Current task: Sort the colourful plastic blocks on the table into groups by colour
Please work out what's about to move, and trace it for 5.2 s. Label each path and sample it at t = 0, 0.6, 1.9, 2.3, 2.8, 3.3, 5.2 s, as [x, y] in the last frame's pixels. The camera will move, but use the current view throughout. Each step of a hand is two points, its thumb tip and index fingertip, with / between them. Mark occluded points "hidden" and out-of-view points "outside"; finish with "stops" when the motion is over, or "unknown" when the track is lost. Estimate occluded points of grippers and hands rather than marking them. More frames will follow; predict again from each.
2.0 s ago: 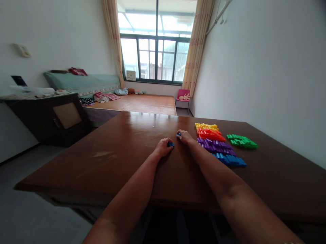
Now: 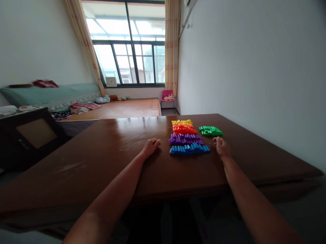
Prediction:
bunch of blue and purple blocks: [188, 144] [188, 144] [188, 144] [187, 144] [161, 143] [146, 140] [143, 141]
bunch of orange and yellow blocks: [183, 127] [183, 127] [183, 127] [183, 127] [183, 127] [183, 127] [175, 132]
left hand: [161, 140]/[161, 145] [172, 144]/[171, 143] [161, 143]/[162, 142] [180, 161]/[181, 142] [157, 155]/[159, 143] [145, 147]/[144, 139] [137, 135]/[138, 134]
right hand: [218, 137]/[213, 140] [217, 138]/[213, 142] [212, 139]/[208, 141] [197, 135]/[195, 134] [168, 136]/[169, 135] [152, 134]/[152, 133] [173, 127]/[175, 126]

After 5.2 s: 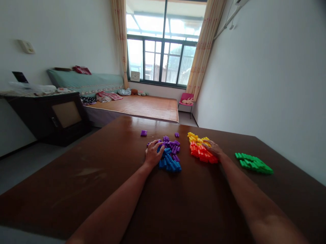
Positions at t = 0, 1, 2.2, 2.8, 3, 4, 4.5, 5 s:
bunch of orange and yellow blocks: [202, 148] [159, 154] [164, 151] hidden hidden hidden hidden hidden
bunch of green blocks: [254, 163] [254, 163] [246, 159] [201, 153] [181, 156] [147, 148] hidden hidden
pile of mixed colourful blocks: hidden hidden hidden [158, 148] [159, 152] [144, 156] [150, 154] [147, 160]
left hand: [163, 147]/[163, 144] [148, 144]/[148, 140] [194, 189]/[199, 185] [169, 176]/[172, 174] [151, 158]/[154, 157] [132, 145]/[135, 142] stops
right hand: [203, 144]/[203, 142] [146, 138]/[148, 138] [249, 150]/[250, 150] [200, 150]/[202, 148] [179, 145]/[180, 143] [152, 142]/[152, 136] [182, 135]/[184, 133] [142, 140]/[141, 136]

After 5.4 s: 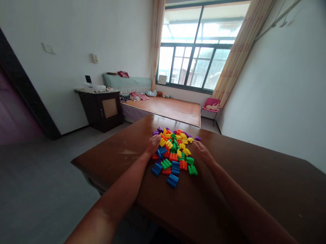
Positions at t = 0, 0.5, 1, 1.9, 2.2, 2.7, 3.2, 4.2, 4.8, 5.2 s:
pile of mixed colourful blocks: [174, 152] [173, 151] [172, 149] [191, 159] [200, 163] [206, 164] [211, 160] [200, 161] [203, 160] [193, 162]
left hand: [160, 137]/[162, 136] [164, 143]/[164, 139] [159, 128]/[159, 130] unknown
right hand: [193, 143]/[190, 141] [190, 160]/[189, 152] [201, 152]/[198, 149] [219, 148]/[214, 148] [226, 150]/[221, 149] [225, 150]/[219, 149] [223, 150]/[217, 149] [221, 149]/[215, 149] stops

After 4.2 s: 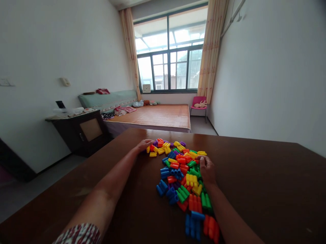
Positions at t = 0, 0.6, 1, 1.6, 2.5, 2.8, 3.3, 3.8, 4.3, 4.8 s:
pile of mixed colourful blocks: [184, 176] [182, 180] [180, 178] [177, 178] [178, 182] [179, 182] [180, 182] [181, 187] [178, 185] [173, 178]
left hand: [156, 142]/[156, 144] [164, 163]/[168, 162] [167, 136]/[166, 138] [172, 152]/[168, 150] [184, 139]/[182, 142] [187, 147]/[186, 144] [189, 151]/[188, 151] [187, 166]/[191, 164] outside [188, 231]/[195, 217]
right hand: [202, 158]/[198, 159] [202, 158]/[198, 159] [202, 157]/[198, 159] [202, 158]/[197, 159] [202, 157]/[197, 158] [201, 157]/[197, 158] [201, 157]/[197, 158] [202, 158]/[198, 158] [203, 159]/[199, 161] [193, 183]/[193, 177]

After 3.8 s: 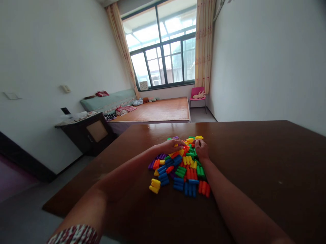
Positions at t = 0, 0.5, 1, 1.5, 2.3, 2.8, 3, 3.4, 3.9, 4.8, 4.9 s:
pile of mixed colourful blocks: [180, 165] [177, 163] [173, 158] [165, 158] [161, 156] [165, 157] [165, 156] stops
green plastic block: hidden hidden hidden hidden hidden hidden hidden hidden [190, 166] [195, 167] [196, 167]
left hand: [183, 148]/[187, 146] [191, 221]/[200, 204] [185, 192]/[191, 183] [188, 182]/[195, 179] [165, 165]/[169, 162] [166, 181]/[164, 165] [179, 174]/[178, 159] [187, 170]/[187, 160] [171, 164]/[175, 163] [177, 167]/[181, 168] [178, 168]/[181, 169]
right hand: [197, 141]/[194, 142] [197, 141]/[194, 144] [189, 160]/[190, 157] [193, 135]/[194, 134] [195, 141]/[192, 141] [203, 156]/[200, 155] [205, 155]/[202, 155] [200, 159]/[198, 156] [194, 160]/[194, 161] [195, 171]/[197, 163] [196, 172]/[197, 163]

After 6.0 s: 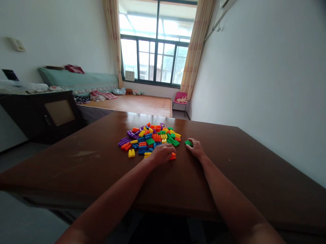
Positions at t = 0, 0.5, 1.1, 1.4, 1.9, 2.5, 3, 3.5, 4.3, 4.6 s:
green plastic block: [189, 144] [190, 143] [182, 144] [182, 144] [229, 144] [229, 141] stops
green plastic block: hidden hidden hidden hidden [174, 141] [174, 141] [174, 141] [181, 143] [192, 146] [181, 150]
orange plastic block: [173, 157] [169, 150] hidden hidden hidden hidden hidden hidden hidden hidden
left hand: [171, 153]/[176, 155] [183, 160]/[186, 160] [178, 159]/[182, 162] [178, 160]/[182, 162] [178, 158]/[181, 162] [179, 157]/[181, 160] [179, 157]/[181, 161] [180, 158]/[181, 161] [180, 153]/[183, 154] [180, 154]/[180, 149]
right hand: [187, 145]/[188, 140] [187, 144]/[187, 141] [182, 147]/[182, 143] [184, 147]/[183, 142] [228, 145]/[230, 142] [227, 142]/[231, 139] [230, 141]/[229, 136] [175, 148]/[171, 144] [194, 149]/[192, 144] [185, 152]/[183, 148]

